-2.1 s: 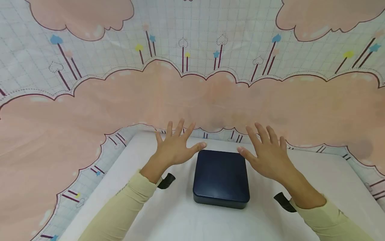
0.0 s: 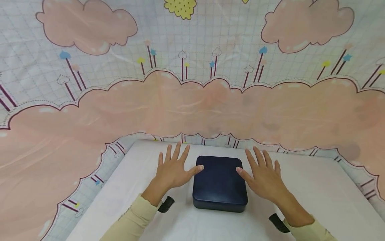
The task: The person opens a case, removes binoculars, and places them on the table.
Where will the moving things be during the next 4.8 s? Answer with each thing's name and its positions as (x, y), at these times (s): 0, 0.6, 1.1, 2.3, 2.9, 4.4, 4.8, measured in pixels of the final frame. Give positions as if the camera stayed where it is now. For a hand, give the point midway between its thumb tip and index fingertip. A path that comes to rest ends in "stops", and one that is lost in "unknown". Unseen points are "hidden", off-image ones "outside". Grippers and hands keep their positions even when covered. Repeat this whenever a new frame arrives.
right hand: (237, 159) (239, 164) (240, 167) (236, 172) (239, 170) (239, 178) (240, 176)

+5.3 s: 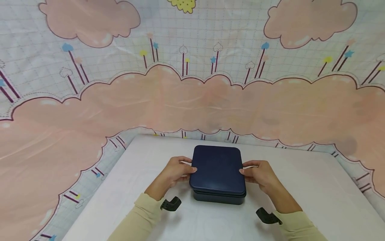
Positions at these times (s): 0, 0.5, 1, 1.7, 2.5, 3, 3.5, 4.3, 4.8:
dark blue square case lid: (217, 169) (212, 168) (204, 166) (193, 167) (178, 165) (169, 164) (162, 162) (153, 162) (148, 166)
left hand: (191, 166) (185, 165) (178, 163) (167, 164) (153, 163) (145, 161) (138, 160) (129, 160) (125, 164)
right hand: (237, 168) (232, 167) (225, 166) (214, 165) (200, 163) (191, 162) (184, 160) (174, 162) (169, 165)

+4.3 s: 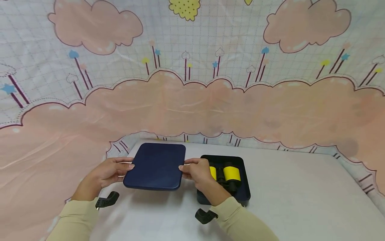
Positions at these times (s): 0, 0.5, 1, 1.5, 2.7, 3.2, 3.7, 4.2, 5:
dark blue square case lid: (156, 165) (152, 169) (150, 173) (148, 176) (148, 181) (148, 182) stops
left hand: (133, 164) (128, 168) (127, 171) (126, 174) (126, 179) (126, 179) (125, 180) (123, 179) (155, 164)
right hand: (178, 165) (172, 168) (170, 171) (168, 175) (166, 181) (167, 183) (167, 184) (168, 182) (189, 167)

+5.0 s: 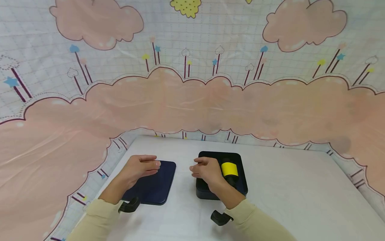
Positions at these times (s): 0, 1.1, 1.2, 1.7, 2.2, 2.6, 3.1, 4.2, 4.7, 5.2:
left hand: (154, 161) (206, 162) (207, 163) (209, 164) (210, 167) (212, 167) (214, 169) (215, 168) (209, 165) (199, 165)
right hand: (188, 164) (221, 163) (221, 163) (223, 165) (223, 167) (222, 168) (222, 168) (221, 168) (215, 169) (213, 171)

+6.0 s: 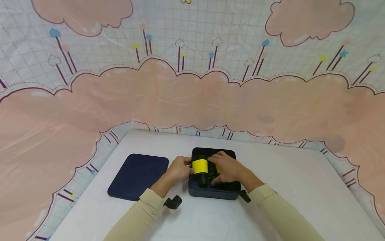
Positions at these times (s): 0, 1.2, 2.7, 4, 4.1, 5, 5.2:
yellow and black binoculars: (212, 169) (216, 166) (225, 156) (238, 155) (239, 155) (249, 155) (251, 155)
right hand: (204, 171) (209, 166) (218, 158) (232, 156) (233, 155) (241, 155) (244, 154)

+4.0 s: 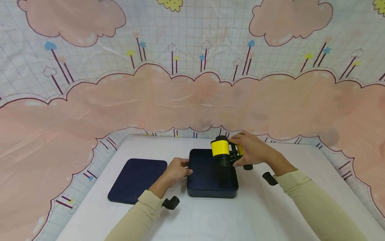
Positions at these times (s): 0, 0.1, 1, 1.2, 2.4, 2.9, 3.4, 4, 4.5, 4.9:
yellow and black binoculars: (233, 151) (233, 151) (243, 150) (245, 150) (255, 150) (259, 149) (265, 151) (270, 153) (272, 156) (272, 158)
right hand: (227, 152) (228, 152) (236, 151) (238, 150) (248, 150) (252, 150) (258, 151) (262, 155) (264, 157) (265, 159)

